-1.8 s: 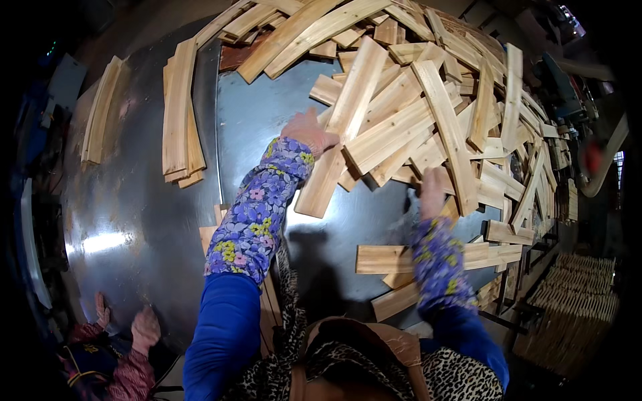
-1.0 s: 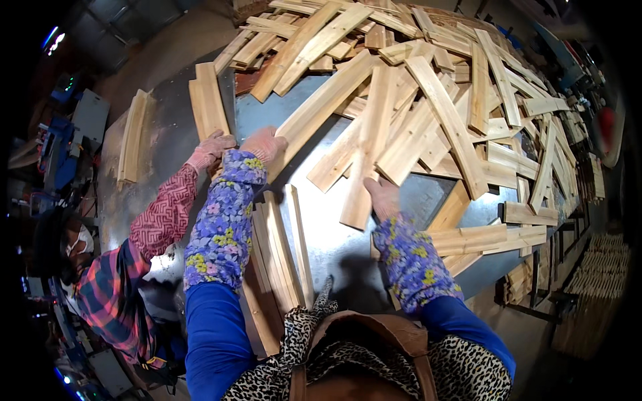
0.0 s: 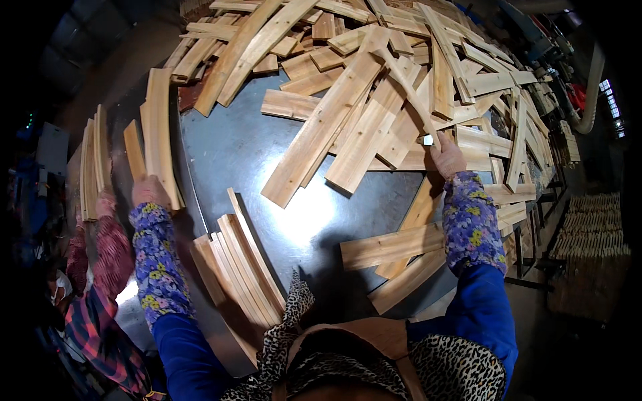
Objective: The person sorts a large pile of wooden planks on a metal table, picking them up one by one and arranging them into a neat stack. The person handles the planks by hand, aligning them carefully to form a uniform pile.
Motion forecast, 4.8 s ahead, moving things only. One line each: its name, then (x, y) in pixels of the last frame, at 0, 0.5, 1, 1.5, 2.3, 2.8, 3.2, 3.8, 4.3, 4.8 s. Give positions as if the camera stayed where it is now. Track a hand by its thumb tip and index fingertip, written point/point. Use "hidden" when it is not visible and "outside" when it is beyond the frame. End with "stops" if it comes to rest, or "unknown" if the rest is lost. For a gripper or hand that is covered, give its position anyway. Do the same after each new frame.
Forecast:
long pale wooden plank: (159, 135) (146, 158) (146, 158) (146, 158) hidden hidden hidden hidden hidden hidden
long pale wooden plank: (409, 92) (382, 136) (360, 170) (305, 193) (336, 243) hidden hidden hidden hidden hidden
knotty wooden plank: (326, 120) (339, 98) (311, 168) (286, 212) (323, 254) hidden hidden hidden hidden hidden
wide stack of wooden planks: (236, 281) (236, 281) (236, 281) (236, 281) (236, 281) (242, 285) (245, 290) (193, 303) (125, 337) (125, 337)
wooden plank with tan grain: (391, 247) (391, 247) (391, 247) (391, 247) (391, 247) (391, 247) (349, 262) hidden hidden hidden
long light wooden plank: hidden hidden (317, 118) (317, 118) (317, 118) (317, 118) (317, 118) (317, 118) (317, 118) (338, 85)
pale wooden plank: (371, 130) (371, 130) (371, 130) (371, 130) (371, 130) (371, 130) (371, 130) (371, 130) (372, 122) (375, 149)
left hand: (154, 177)/(150, 177) (309, 173)/(287, 142) (317, 243)/(306, 237) (304, 253)/(302, 243) (334, 324)/(315, 316) (293, 314)/(268, 294) (283, 313)/(253, 302) (235, 338)/(210, 336) (290, 226)/(271, 208) (354, 143)/(330, 109)
right hand: (428, 150)/(437, 132) (390, 157)/(383, 154) (354, 218)/(354, 198) (359, 147)/(359, 160) (357, 296)/(349, 274) (330, 330)/(313, 304) (372, 261)/(369, 226) (232, 352)/(225, 324) (344, 168)/(337, 178) (376, 214)/(366, 207)

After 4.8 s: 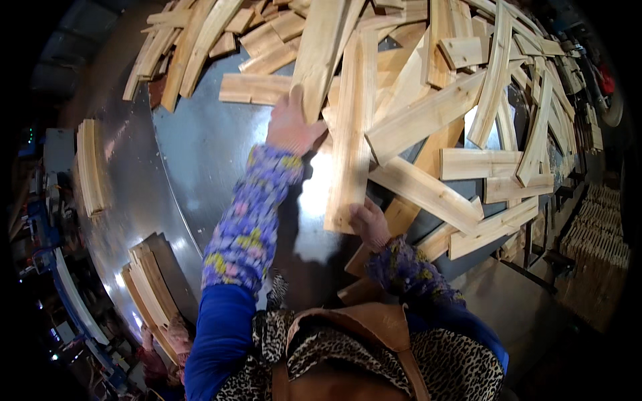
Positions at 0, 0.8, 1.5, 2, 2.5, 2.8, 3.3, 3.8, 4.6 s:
long light wooden plank: (321, 50) (257, 186) (278, 178) (254, 205) (244, 217) (241, 226) (249, 250) (241, 267) (235, 257)
pale wooden plank: (351, 130) (310, 182) (303, 197) (257, 227) (249, 239) (248, 247) hidden hidden hidden
knotty wooden plank: hidden (365, 189) (315, 199) (265, 223) (257, 228) (255, 240) hidden hidden hidden
tan wooden plank: (439, 241) (439, 241) (439, 241) (395, 261) (330, 194) (261, 241) (273, 259) hidden hidden
long pale wooden plank: (421, 190) (421, 190) (421, 190) (421, 190) (421, 190) (421, 190) (290, 247) (266, 252) (280, 229)
orange-brown wooden plank: (426, 165) (426, 165) (426, 165) (426, 165) (426, 165) (426, 165) (426, 165) (367, 206) (284, 220)
left hand: (324, 126)/(297, 87) (272, 269)/(284, 255) (286, 258)/(291, 240) (279, 290)/(262, 275) (276, 295)/(256, 280) (293, 309)/(255, 296) (267, 318)/(286, 285) (259, 333)/(263, 302) (276, 308)/(254, 304)
right hand: (351, 205)/(343, 194) (376, 262)/(367, 236) (309, 218)/(316, 200) (401, 270)/(390, 253) (317, 161)/(306, 173) (320, 245)/(318, 221) (322, 259)/(312, 245) (393, 192)/(366, 163) (283, 176)/(278, 184)

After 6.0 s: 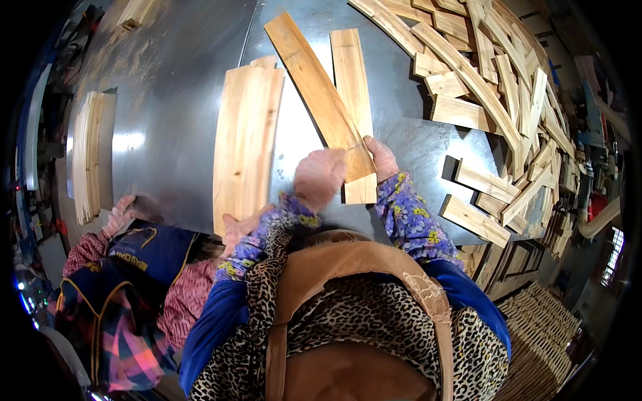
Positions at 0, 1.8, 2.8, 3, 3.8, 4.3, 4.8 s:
long pale wooden plank: (353, 100) (336, 119) (221, 14) stops
orange-brown wooden plank: (319, 95) (297, 149) stops
light wooden plank: hidden hidden (403, 100) (404, 102) (291, 128) (287, 108) (292, 131)
wooden plank with tan grain: hidden hidden (413, 187) (405, 179) (405, 167) (295, 108) (300, 131)
pale wooden plank: hidden hidden (452, 127) (452, 127) (452, 127) (438, 130) (315, 136)
left hand: (336, 164)/(340, 148) (325, 165)/(353, 156) (385, 154)/(376, 141) (383, 150)/(373, 137) (338, 198)/(335, 171) (289, 187)/(259, 160) (310, 213)/(294, 189)
right hand: (367, 137)/(352, 139) (377, 60)/(399, 39) (418, 198)/(423, 191) (422, 181)/(418, 189) (417, 171)/(415, 169) (418, 143)/(419, 142) (310, 186)/(310, 167)

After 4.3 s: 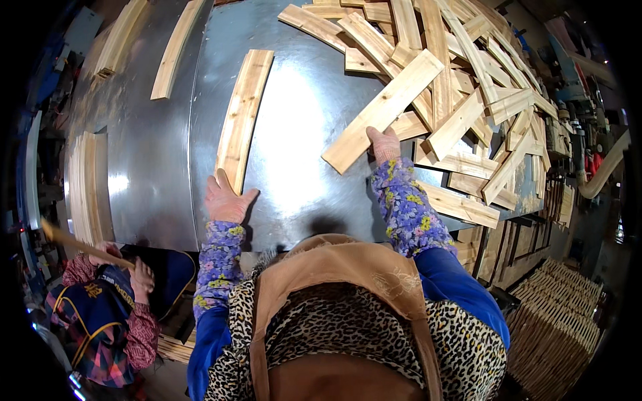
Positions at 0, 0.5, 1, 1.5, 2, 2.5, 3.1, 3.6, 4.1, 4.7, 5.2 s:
light wooden plank: (236, 120) (242, 139) (225, 139) (212, 151) (212, 151) (212, 151) (212, 151) (212, 151) (212, 151) hidden hidden
wooden plank with tan grain: (246, 120) (250, 139) (234, 139) (222, 149) (222, 149) (222, 149) hidden hidden hidden hidden hidden
pale wooden plank: (384, 110) (256, 137) (247, 137) (243, 148) hidden hidden hidden hidden hidden hidden hidden
long tan wooden plank: (438, 60) (438, 60) (437, 63) (352, 128) (237, 149) (236, 136) hidden hidden hidden hidden hidden
brownish wooden plank: hidden hidden hidden (419, 37) (389, 61) (265, 128) (231, 150) stops
long pale wooden plank: hidden hidden (493, 46) (493, 46) (493, 46) (454, 33) (331, 108) (233, 144) (233, 144) hidden hidden
knotty wooden plank: hidden hidden hidden hidden hidden hidden hidden (423, 60) (245, 154) (229, 162) (229, 162)
tan wooden plank: hidden hidden (396, 77) (396, 77) (396, 77) (396, 77) (396, 77) (396, 77) (387, 62) (266, 126) (240, 152)
pale wooden plank: hidden hidden hidden hidden hidden (405, 14) (405, 14) (405, 14) (405, 14) (401, 2) (340, 63)
left hand: (247, 192)/(216, 170) (265, 212)/(250, 193) (257, 204)/(228, 184) (336, 161)/(324, 160) (278, 171)/(258, 158) (266, 183)/(248, 171) (317, 151)/(308, 150) (291, 174)/(274, 156) (252, 204)/(239, 197) (276, 192)/(264, 184) (313, 118)/(310, 116)
right hand: (367, 129)/(372, 129) (262, 187)/(263, 170) (435, 129)/(459, 132) (387, 148)/(392, 137) (363, 85)/(392, 67) (453, 85)/(465, 71) (432, 104)/(435, 84) (431, 49)/(402, 41) (384, 117)/(400, 96) (385, 46)/(402, 35) (357, 97)/(354, 92)

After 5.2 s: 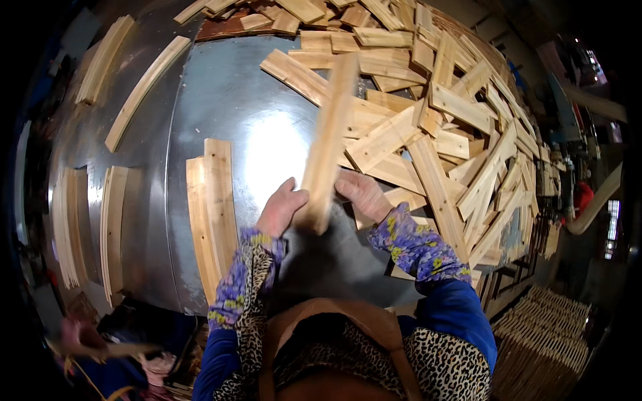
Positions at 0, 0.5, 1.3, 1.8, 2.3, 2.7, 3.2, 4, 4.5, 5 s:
pale wooden plank: (329, 140) (238, 235) (244, 242) (244, 242) (244, 242) (244, 242) (244, 242) (244, 242) hidden hidden
long light wooden plank: (439, 195) (440, 168) (349, 181) (302, 184) (291, 203) (236, 249) (415, 215) (514, 296) (487, 274) (467, 275)
pale wooden plank: (386, 138) (386, 138) (386, 138) (390, 137) (348, 185) (249, 230) (415, 209) (516, 300) (486, 276) hidden
left hand: (296, 198)/(294, 190) (244, 292)/(232, 285) (293, 262)/(276, 249) (307, 256)/(291, 234) (280, 264)/(276, 230) (239, 304)/(249, 254) (352, 288)/(352, 257) (336, 259)/(331, 251) (336, 239)/(326, 238) (343, 246)/(336, 251)
right hand: (345, 177)/(342, 166) (434, 205)/(443, 189) (365, 207)/(353, 199) (380, 138)/(375, 146) (344, 245)/(351, 223) (260, 287)/(259, 267) (364, 258)/(372, 236) (495, 302)/(495, 301) (470, 275)/(469, 276) (449, 275)/(447, 274)

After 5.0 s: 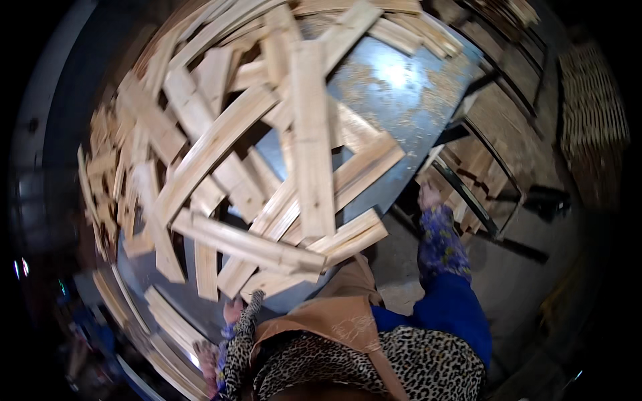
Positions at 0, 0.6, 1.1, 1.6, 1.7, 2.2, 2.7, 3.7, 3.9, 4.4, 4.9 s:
long light wooden plank: (431, 165) (444, 127) hidden hidden hidden hidden hidden hidden hidden hidden hidden
light wooden plank: hidden hidden (204, 235) (204, 235) (194, 212) (209, 250) (217, 261) (207, 300) (203, 305) (206, 296) (197, 295)
long pale wooden plank: (213, 150) (213, 150) (213, 150) (213, 150) (218, 155) (207, 229) (209, 263) (208, 307) (203, 311) (203, 300) (192, 299)
long tan wooden plank: hidden hidden hidden (124, 162) (124, 162) (124, 162) (113, 186) (209, 342) (204, 346) (199, 327) (184, 325)
knotty wooden plank: hidden hidden hidden (252, 266) (252, 266) (252, 266) (245, 266) (234, 265) (212, 266) (191, 304) (182, 305)
pale wooden plank: hidden hidden hidden hidden hidden hidden hidden (151, 237) (151, 237) (139, 230) (173, 316)
left hand: (240, 295)/(244, 299) (244, 302)/(243, 301) (250, 293)/(252, 291) (197, 292)/(178, 291) (197, 284)/(173, 277) (220, 324)/(212, 308) (224, 324)/(218, 315) (201, 341)/(210, 331) (198, 345)/(208, 337) (203, 339)/(212, 326) (188, 335)/(197, 321)
right hand: (415, 183)/(415, 180) (429, 153)/(418, 154) (409, 178)/(413, 177) (225, 221)/(195, 204) (209, 201)/(180, 188) (172, 270)/(182, 256) (130, 211)/(122, 192) (231, 289)/(208, 274) (217, 291)/(193, 271) (166, 270)/(157, 253) (197, 339)/(189, 322)

